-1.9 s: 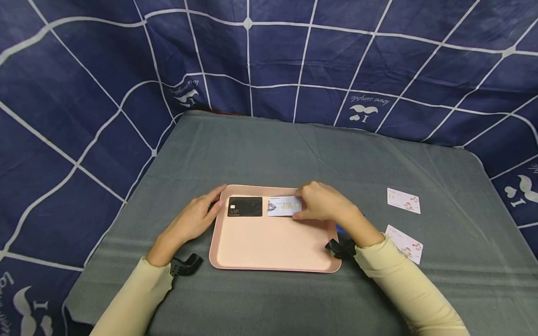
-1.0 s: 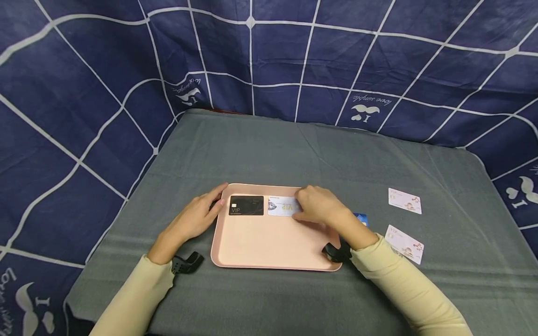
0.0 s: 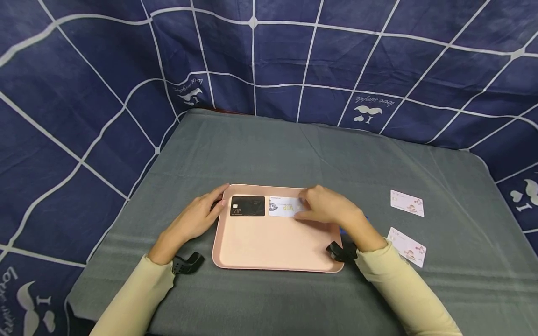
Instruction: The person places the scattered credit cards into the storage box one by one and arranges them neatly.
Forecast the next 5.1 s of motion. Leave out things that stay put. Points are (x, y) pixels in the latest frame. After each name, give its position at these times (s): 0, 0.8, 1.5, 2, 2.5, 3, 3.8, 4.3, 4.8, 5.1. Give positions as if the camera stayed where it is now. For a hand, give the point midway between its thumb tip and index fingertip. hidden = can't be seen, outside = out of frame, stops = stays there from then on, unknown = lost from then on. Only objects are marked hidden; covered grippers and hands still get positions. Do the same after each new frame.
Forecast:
dark blue VIP card: (344, 231) (344, 231) (344, 231) (344, 231) (344, 231) (344, 231) (360, 225) stops
right hand: (299, 216) (316, 196) (338, 195) (350, 198) (359, 205) (363, 214) (361, 227) stops

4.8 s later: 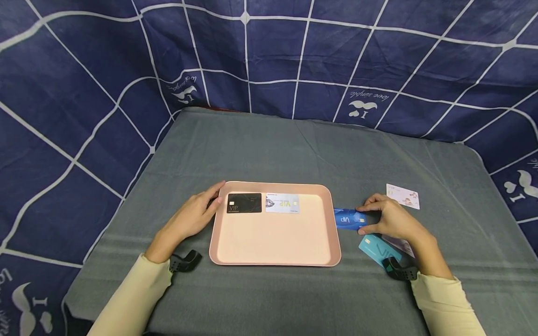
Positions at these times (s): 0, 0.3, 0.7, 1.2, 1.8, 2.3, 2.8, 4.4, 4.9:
dark blue VIP card: (351, 219) (351, 219) (351, 220) (351, 219) (351, 218) (352, 218) (352, 219) (357, 212) (362, 209)
right hand: (358, 225) (357, 225) (358, 226) (359, 225) (358, 226) (358, 225) (358, 227) (365, 220) (370, 217)

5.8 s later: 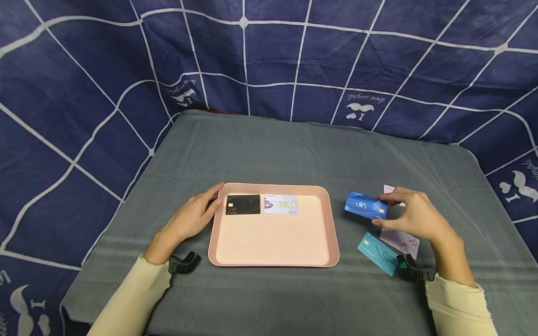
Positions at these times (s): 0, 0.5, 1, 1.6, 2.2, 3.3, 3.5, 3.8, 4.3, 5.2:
dark blue VIP card: (366, 205) (356, 205) (348, 201) (334, 199) (326, 197) (302, 200) (298, 200) (291, 201) (281, 205) (267, 205)
right hand: (376, 213) (367, 213) (358, 209) (345, 207) (336, 205) (313, 207) (308, 207) (300, 208) (289, 210) (273, 210)

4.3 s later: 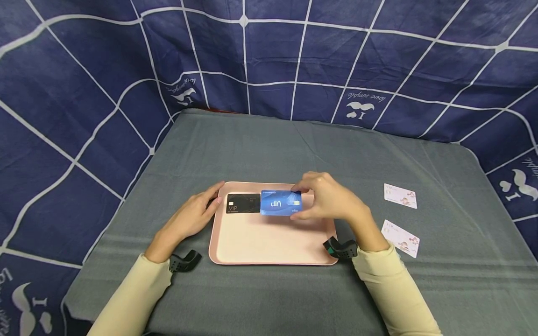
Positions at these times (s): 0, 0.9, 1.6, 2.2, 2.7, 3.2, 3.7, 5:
dark blue VIP card: (281, 203) (267, 204) (255, 207) (249, 216) (247, 221) (246, 226) stops
right hand: (289, 208) (273, 209) (262, 212) (255, 219) (255, 227) (253, 232) (252, 232) (247, 230)

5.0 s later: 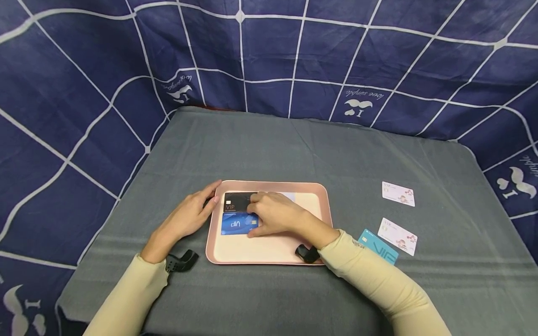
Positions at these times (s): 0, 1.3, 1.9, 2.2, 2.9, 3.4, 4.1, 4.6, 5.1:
right hand: (244, 229) (257, 204) (276, 202) (289, 200) (324, 205) (340, 210) (366, 223) (380, 246) (385, 259)

